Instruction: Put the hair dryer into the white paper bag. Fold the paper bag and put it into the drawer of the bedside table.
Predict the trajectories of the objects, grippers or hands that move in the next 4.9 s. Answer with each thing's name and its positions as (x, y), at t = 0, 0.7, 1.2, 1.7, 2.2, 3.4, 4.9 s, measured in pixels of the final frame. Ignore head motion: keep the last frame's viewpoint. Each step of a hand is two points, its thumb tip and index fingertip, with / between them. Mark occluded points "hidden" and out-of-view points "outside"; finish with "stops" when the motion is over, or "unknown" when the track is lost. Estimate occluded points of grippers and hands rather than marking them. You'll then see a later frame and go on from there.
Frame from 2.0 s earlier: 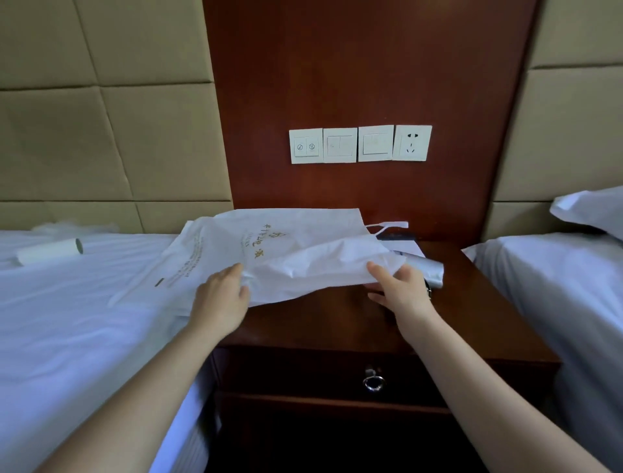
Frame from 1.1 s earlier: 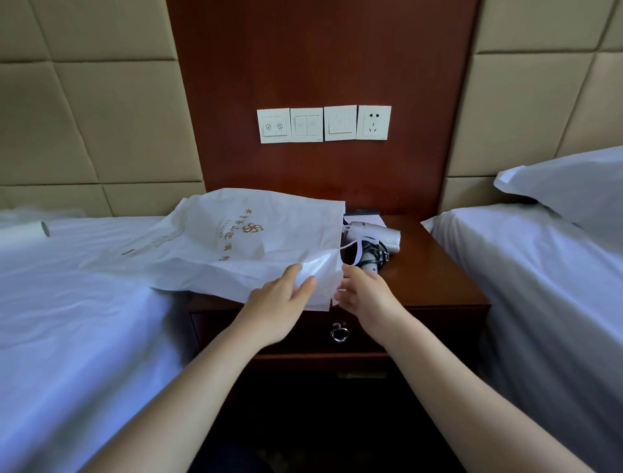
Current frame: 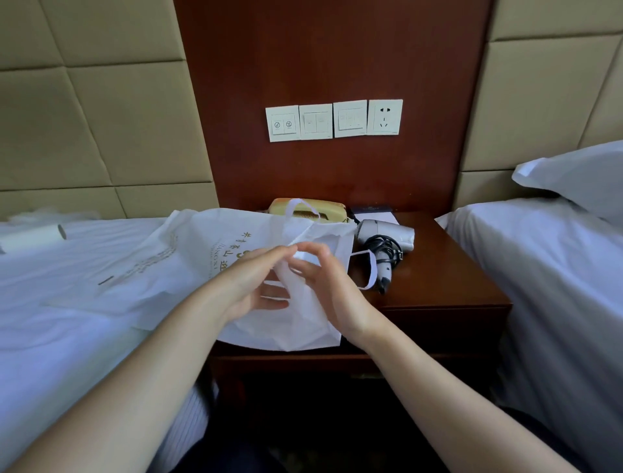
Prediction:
white paper bag with gold logo: (229, 261) (222, 263) (221, 267) (232, 264) (297, 265) (210, 263) (260, 333)
silver hair dryer with black cord: (385, 248) (382, 244) (379, 239) (410, 234) (368, 261) (258, 249) hidden
left hand: (299, 250)/(301, 261) (263, 283)/(272, 269) (278, 256)/(256, 269) (285, 236)/(269, 257) (345, 207)/(343, 209) (215, 147)/(177, 158) (260, 353)/(239, 364)
right hand: (313, 243)/(285, 253) (380, 242)/(414, 247) (362, 253)/(402, 241) (400, 232)/(408, 241) (349, 264)/(359, 254) (248, 250)/(257, 249) (338, 308)/(340, 281)

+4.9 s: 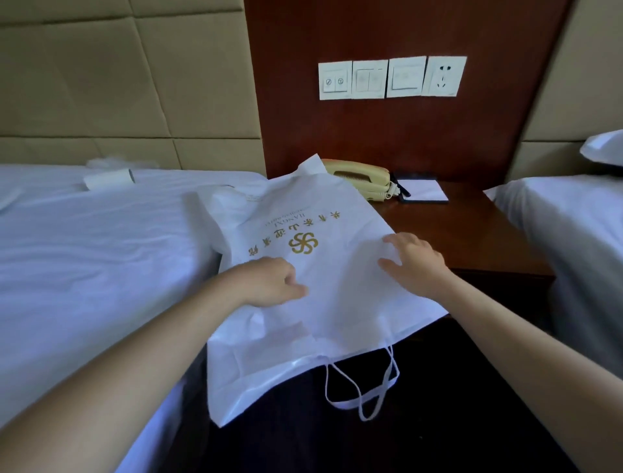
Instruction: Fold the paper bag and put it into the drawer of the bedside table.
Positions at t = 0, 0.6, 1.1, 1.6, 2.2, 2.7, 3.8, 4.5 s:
white paper bag with gold logo: (307, 273) (295, 280) (298, 278) (308, 268) (305, 264) (306, 261) (309, 266) (304, 271)
left hand: (307, 287)/(289, 295) (208, 276)/(203, 295) (214, 280)/(223, 283) (220, 265)/(229, 269) (225, 244)/(224, 245) (234, 238)/(233, 234) (293, 330)/(277, 340) (262, 341)/(239, 349)
right hand: (379, 259)/(382, 236) (402, 266)/(410, 281) (352, 288)/(357, 270) (277, 374)/(273, 345) (319, 325)/(299, 300) (311, 313)/(315, 323) (303, 313)/(283, 313) (299, 284)/(286, 302)

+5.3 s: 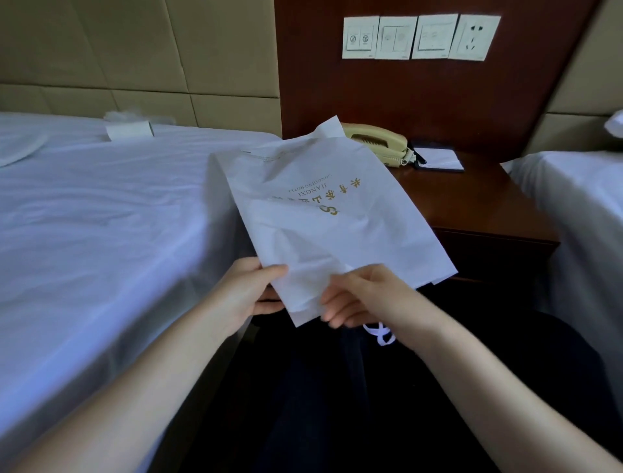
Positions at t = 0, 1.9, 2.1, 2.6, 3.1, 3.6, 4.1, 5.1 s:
white paper bag with gold logo: (331, 219) (309, 176) (305, 176) (297, 164) (296, 155) (368, 179) (395, 188) (401, 181)
left hand: (287, 269)/(295, 266) (236, 159)/(277, 174) (244, 167)/(269, 168) (230, 161)/(236, 164) (218, 142)/(222, 145) (285, 151)/(288, 162) (326, 183)/(331, 182) (324, 154)/(325, 161)
right hand: (327, 276)/(318, 304) (403, 122)/(391, 127) (387, 128)/(380, 129) (382, 163)/(383, 152) (378, 135)/(370, 149) (458, 167)/(471, 181) (501, 197)/(504, 210) (480, 176)/(479, 196)

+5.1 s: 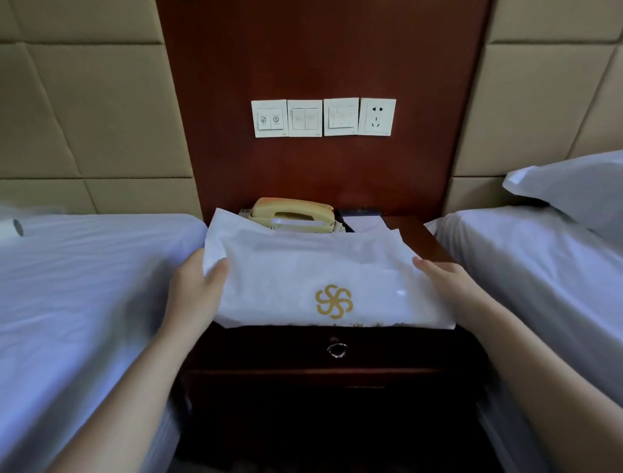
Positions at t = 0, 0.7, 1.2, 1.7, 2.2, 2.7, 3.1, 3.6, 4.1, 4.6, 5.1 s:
white paper bag with gold logo: (326, 275) (334, 280) (326, 291) (323, 290) (326, 294) (316, 306) (307, 296) (316, 284) (309, 284) (314, 296) (325, 291)
left hand: (227, 256)/(230, 266) (244, 298)/(253, 311) (226, 306)/(217, 316) (310, 278)/(303, 257) (306, 272)/(285, 274) (212, 311)/(209, 319) (278, 297)/(275, 291) (304, 248)/(299, 271) (240, 241)/(252, 250) (261, 292)/(258, 289) (282, 272)/(257, 277)
right hand: (409, 258)/(413, 278) (440, 246)/(436, 269) (414, 259)/(419, 274) (417, 269)/(417, 248) (332, 266)/(336, 247) (335, 285)/(344, 258) (320, 283)/(328, 263) (324, 274)/(326, 271) (324, 273)/(324, 276) (323, 281)/(331, 288) (326, 286)/(334, 289)

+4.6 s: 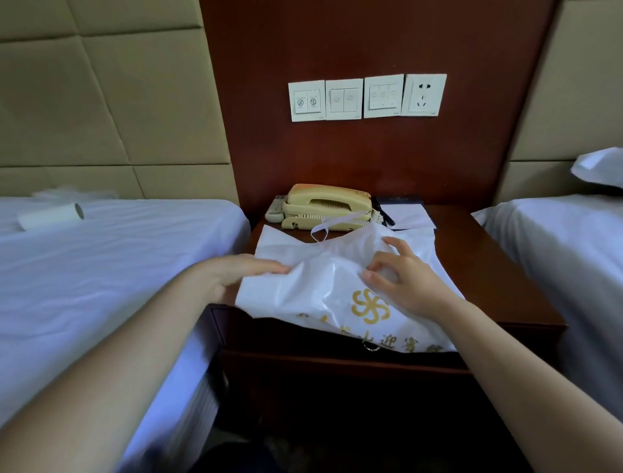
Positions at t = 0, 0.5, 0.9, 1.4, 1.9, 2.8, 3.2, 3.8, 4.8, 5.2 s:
white paper bag with gold logo: (350, 288) (361, 282) (364, 287) (336, 302) (272, 323) (265, 285) (279, 300) (344, 360) (375, 379) (376, 388)
wooden drawer with ring pull: (368, 354) (368, 354) (368, 354) (368, 354) (368, 354) (367, 362) outside stops
left hand: (297, 281)/(293, 278) (317, 262)/(292, 265) (316, 272)/(302, 292) (276, 291)/(272, 287) (179, 324)/(175, 320) (186, 302)/(183, 296) (200, 314)/(201, 307) (247, 357)/(255, 355) (282, 381)/(260, 360) (383, 415)/(377, 346)
right hand: (361, 273)/(368, 280) (363, 279)/(371, 281) (366, 278)/(374, 282) (382, 283)/(369, 274) (395, 335)/(397, 348) (375, 351)/(371, 366) (404, 371)/(403, 405) (469, 379)/(452, 410) (475, 374)/(487, 385) (404, 376)/(393, 341)

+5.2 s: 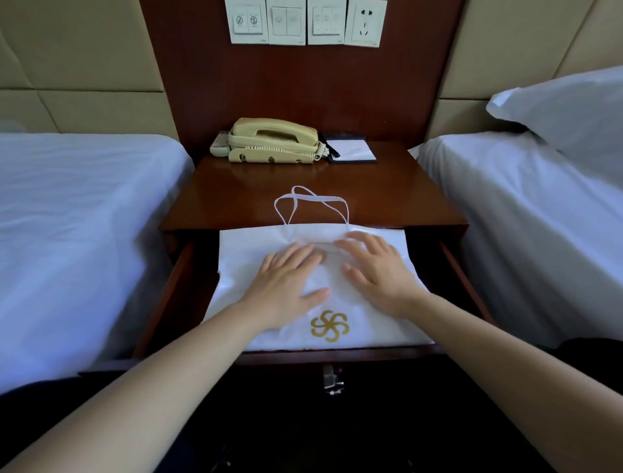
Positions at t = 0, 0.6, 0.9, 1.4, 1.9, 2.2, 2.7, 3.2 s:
white paper bag with gold logo: (323, 288) (322, 294) (322, 291) (323, 299) (320, 276) (317, 262) (314, 250) (314, 250)
wooden drawer with ring pull: (333, 376) (333, 376) (333, 376) (333, 376) (328, 334) (327, 307) (325, 306) (322, 267)
left hand: (328, 292)/(323, 251) (330, 275)/(306, 242) (335, 254)/(296, 231) (330, 278)/(320, 248) (318, 284)/(310, 241) (297, 259)/(296, 242) (311, 298)/(309, 263) (307, 259)/(293, 221)
right hand: (345, 265)/(336, 245) (322, 261)/(326, 238) (321, 246)/(326, 228) (335, 273)/(329, 243) (336, 290)/(333, 240) (344, 266)/(335, 252) (340, 300)/(328, 267) (330, 259)/(337, 209)

